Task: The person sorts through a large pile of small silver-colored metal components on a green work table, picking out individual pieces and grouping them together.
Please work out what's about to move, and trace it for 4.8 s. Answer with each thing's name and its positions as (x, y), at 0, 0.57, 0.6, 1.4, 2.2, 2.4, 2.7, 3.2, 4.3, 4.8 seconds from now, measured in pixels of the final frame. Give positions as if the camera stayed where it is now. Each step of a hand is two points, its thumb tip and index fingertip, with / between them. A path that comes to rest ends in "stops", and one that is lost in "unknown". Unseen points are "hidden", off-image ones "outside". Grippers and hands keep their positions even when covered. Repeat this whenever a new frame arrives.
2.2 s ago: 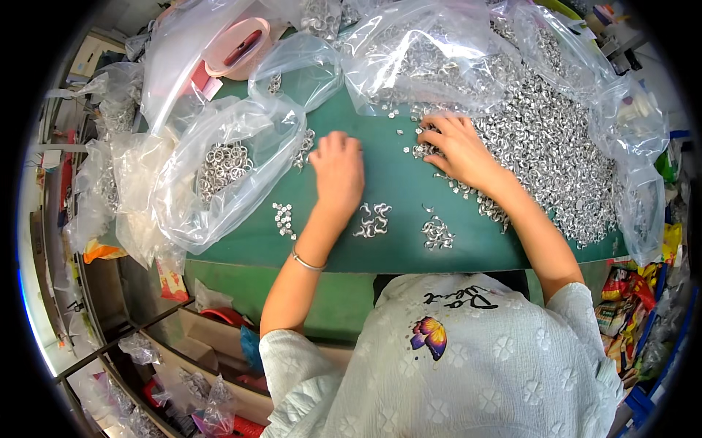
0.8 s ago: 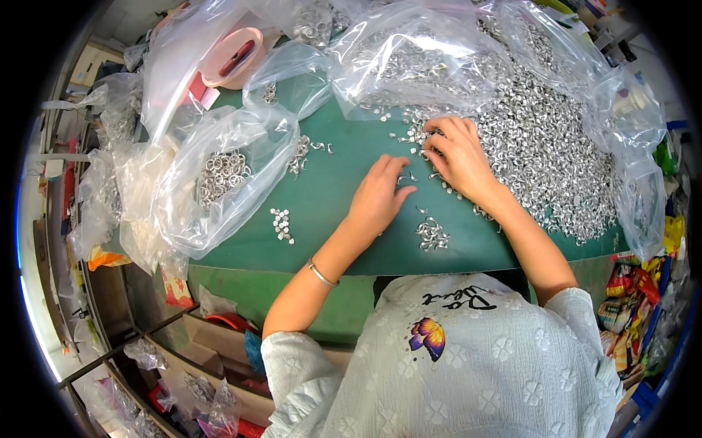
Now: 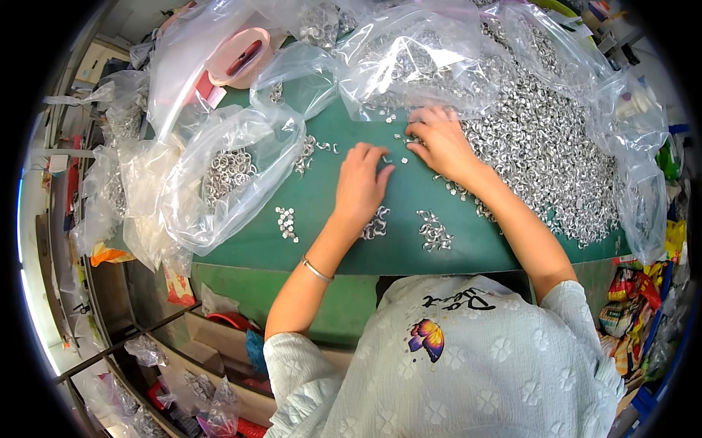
left hand: (385, 168)/(385, 157) (364, 161)/(364, 145) (362, 160)/(362, 144) (356, 163)/(355, 154) (357, 154)/(359, 145) (347, 160)/(350, 147) (431, 215)/(440, 201) (442, 174)/(450, 132) (406, 167)/(404, 130) (449, 146)/(453, 131)
right hand: (411, 141)/(411, 135) (414, 142)/(414, 136) (410, 142)/(411, 136) (417, 158)/(411, 138) (447, 172)/(446, 148) (477, 149)/(479, 134) (454, 195)/(453, 171) (486, 164)/(492, 147) (464, 171)/(460, 150) (461, 151)/(464, 137)

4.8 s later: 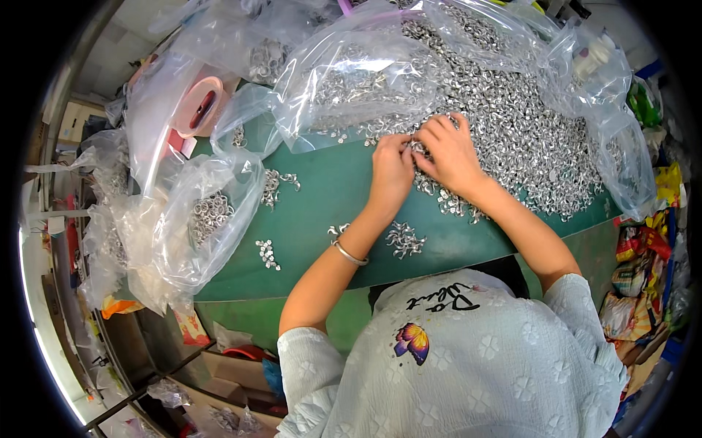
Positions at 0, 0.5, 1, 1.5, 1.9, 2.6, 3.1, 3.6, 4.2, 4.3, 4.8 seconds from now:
handful of small silver metal pieces: hidden hidden (377, 142) (363, 156) (360, 159) (349, 156) (349, 156) (349, 156) (349, 156) (349, 156) hidden
left hand: (407, 150)/(408, 135) (431, 153)/(440, 133) (374, 156)/(377, 140) (355, 174)/(348, 148) (346, 170)/(346, 158) (323, 162)/(320, 141) (364, 194)/(359, 177) (370, 193)/(371, 181) (359, 200)/(358, 186) (359, 195)/(360, 182) (352, 191)/(352, 177)
right hand: (419, 153)/(418, 139) (461, 131)/(461, 119) (386, 161)/(386, 134) (374, 176)/(370, 141) (376, 155)/(367, 143) (376, 170)/(377, 165) (391, 174)/(388, 163) (388, 174)/(386, 169) (394, 193)/(389, 187) (390, 194)/(383, 186) (372, 179)/(368, 170)

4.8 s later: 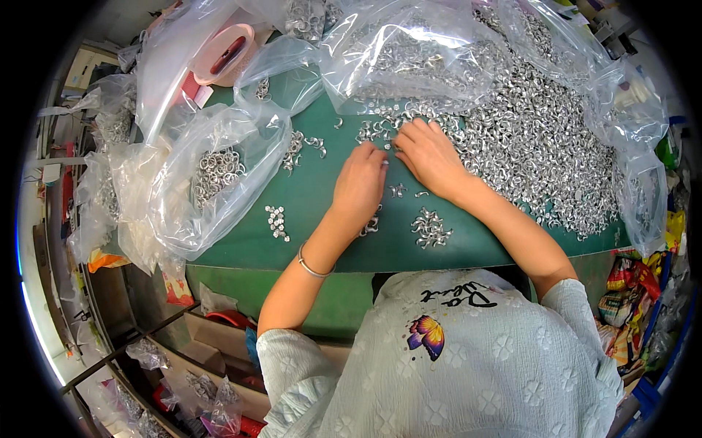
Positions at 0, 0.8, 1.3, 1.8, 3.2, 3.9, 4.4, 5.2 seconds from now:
left hand: (380, 168)/(382, 154) (371, 144)/(373, 134) (382, 175)/(383, 168) (384, 176)/(392, 165) (364, 148)/(364, 130) (352, 155)/(349, 138) (347, 152)/(346, 139) (359, 150)/(373, 128)
right hand: (402, 160)/(400, 149) (401, 166)/(401, 158) (407, 146)/(402, 136) (434, 181)/(422, 173) (410, 137)/(401, 122) (398, 150)/(393, 140) (395, 140)/(395, 135) (409, 164)/(404, 158)

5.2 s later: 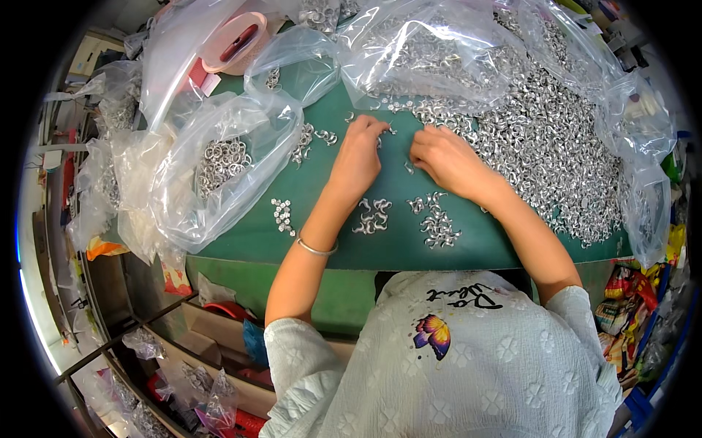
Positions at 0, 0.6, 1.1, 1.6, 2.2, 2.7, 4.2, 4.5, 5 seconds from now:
left hand: (370, 145)/(386, 123) (390, 144)/(393, 129) (348, 129)/(351, 116) (316, 157)/(314, 140) (371, 164)/(370, 141) (402, 144)/(407, 132) (378, 138)/(378, 120) (407, 168)/(409, 152) (401, 176)/(406, 158)
right hand: (421, 162)/(416, 155) (419, 145)/(414, 136) (391, 116)/(382, 108) (355, 129)/(349, 117) (459, 176)/(450, 148) (441, 150)/(434, 134) (415, 161)/(414, 148) (438, 134)/(433, 128) (436, 153)/(434, 146)

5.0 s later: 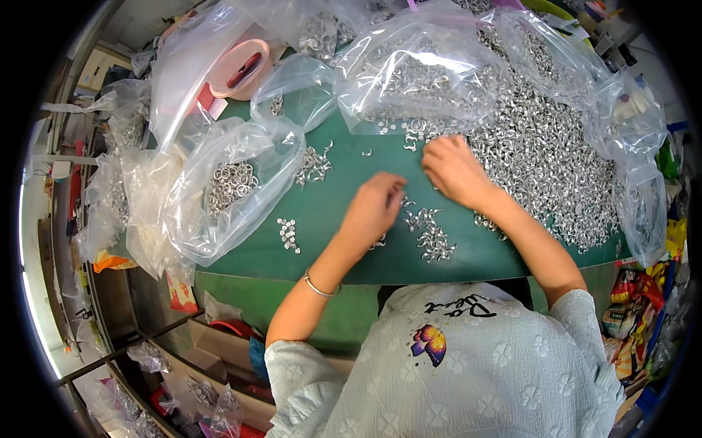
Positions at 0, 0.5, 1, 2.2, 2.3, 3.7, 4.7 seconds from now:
left hand: (397, 195)/(401, 178) (401, 199)/(410, 188) (403, 195)/(402, 188) (372, 157)/(371, 147) (376, 158)/(375, 146) (371, 170)/(372, 162) (358, 210)/(362, 199)
right hand: (429, 172)/(427, 165) (428, 174)/(419, 155) (434, 183)/(429, 173) (426, 137)/(423, 126) (426, 138)/(423, 125) (419, 189)/(416, 183) (381, 215)/(381, 208)

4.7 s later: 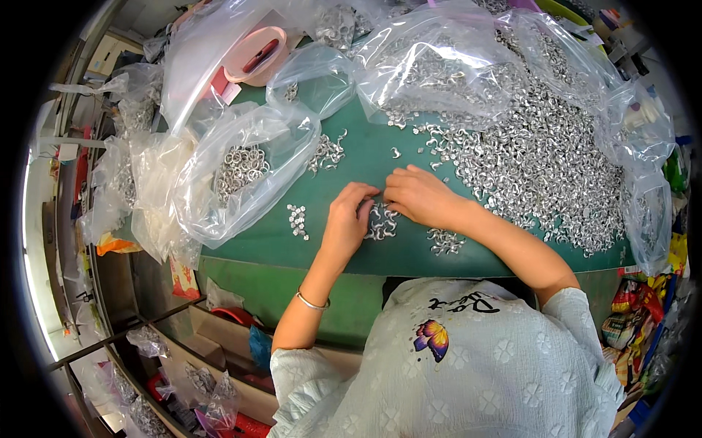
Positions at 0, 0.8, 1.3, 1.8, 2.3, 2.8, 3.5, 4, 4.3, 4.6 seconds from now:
small silver metal ring: hidden hidden hidden hidden hidden hidden (456, 175) (540, 163) (615, 97) hidden
left hand: (369, 200)/(373, 189) (336, 166)/(334, 155) (342, 172)/(334, 159) (395, 164)/(393, 138) (404, 158)/(404, 141) (409, 157)/(413, 144) (417, 169)/(415, 152) (394, 186)/(396, 169) (393, 188)/(394, 172) (390, 192)/(387, 173)
right hand: (391, 206)/(392, 199) (366, 169)/(368, 162) (375, 178)/(369, 169) (425, 161)/(419, 150) (436, 149)/(421, 135) (429, 141)/(429, 131) (461, 172)/(458, 168) (547, 164)/(544, 156) (612, 101)/(612, 96) (596, 76)/(597, 74)

